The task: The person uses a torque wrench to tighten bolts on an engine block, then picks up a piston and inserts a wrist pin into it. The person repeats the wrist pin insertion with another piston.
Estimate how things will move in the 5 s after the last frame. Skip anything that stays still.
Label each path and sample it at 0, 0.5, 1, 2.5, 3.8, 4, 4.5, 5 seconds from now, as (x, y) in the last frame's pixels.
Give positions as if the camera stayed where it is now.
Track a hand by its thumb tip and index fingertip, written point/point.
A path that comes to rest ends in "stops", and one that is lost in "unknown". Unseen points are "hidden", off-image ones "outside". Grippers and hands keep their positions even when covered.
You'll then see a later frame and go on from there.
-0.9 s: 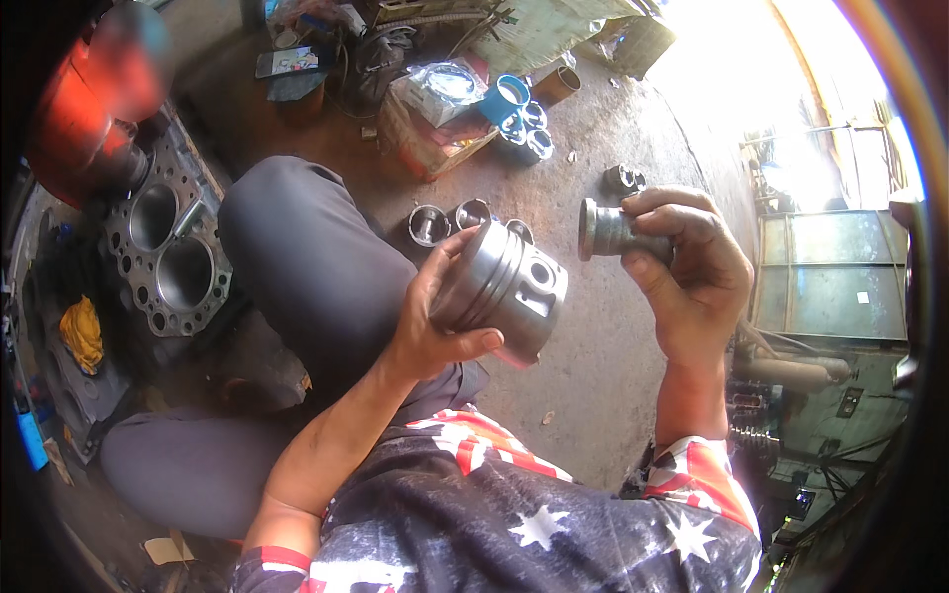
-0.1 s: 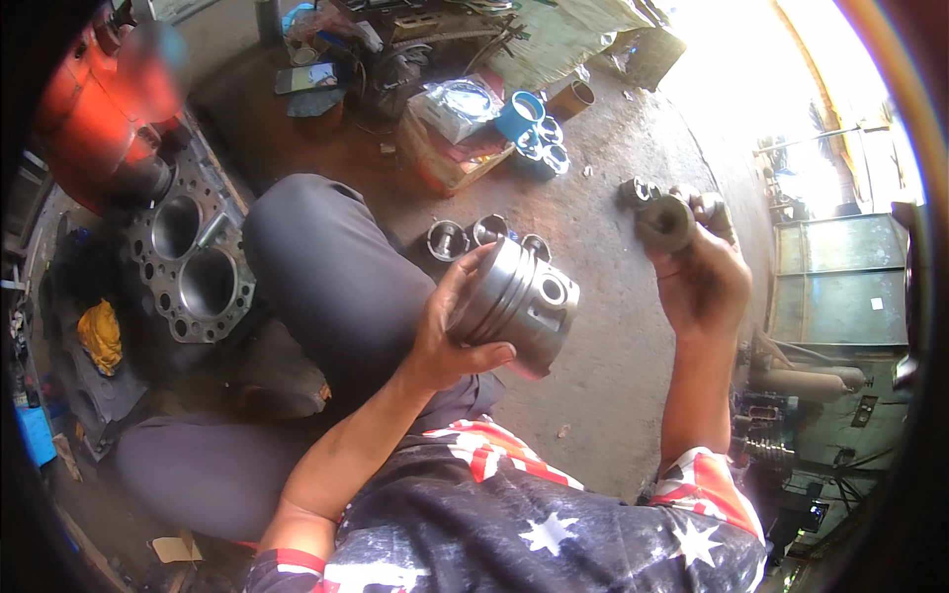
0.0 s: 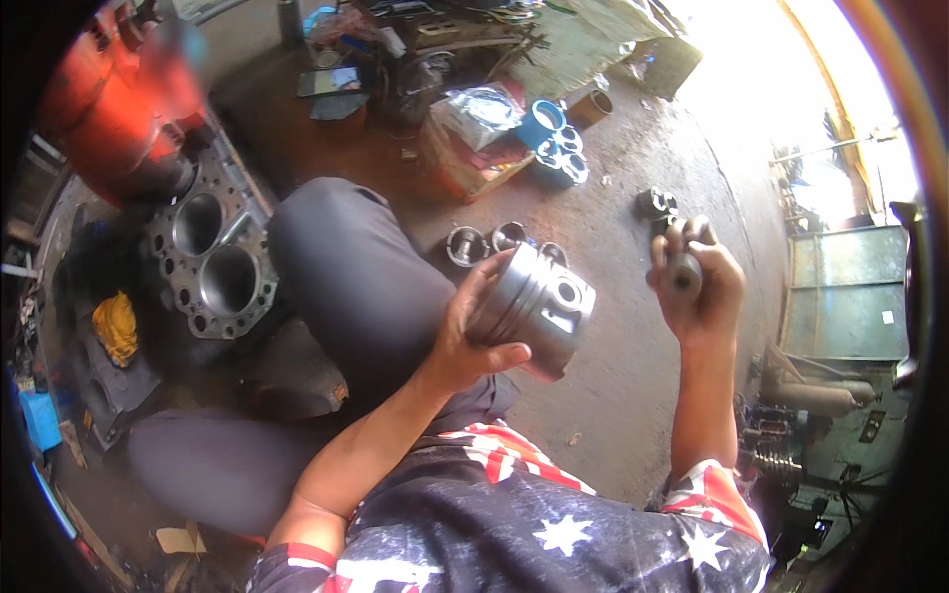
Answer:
silver engine piston: (534, 310) (534, 305) (499, 231) hidden hidden hidden hidden (428, 205)
flanged cylindrical metal drift tool: (682, 276) (598, 345) (551, 298) hidden hidden hidden hidden hidden
left hand: (525, 358)/(512, 254) (527, 321)/(542, 282) (267, 240)/(308, 172) unknown
right hand: (699, 235)/(689, 246) (565, 339)/(575, 338) (533, 259)/(536, 280) (400, 191)/(400, 185) (416, 214)/(406, 175) (363, 214)/(378, 159) (357, 207)/(367, 179) (447, 195)/(445, 230)

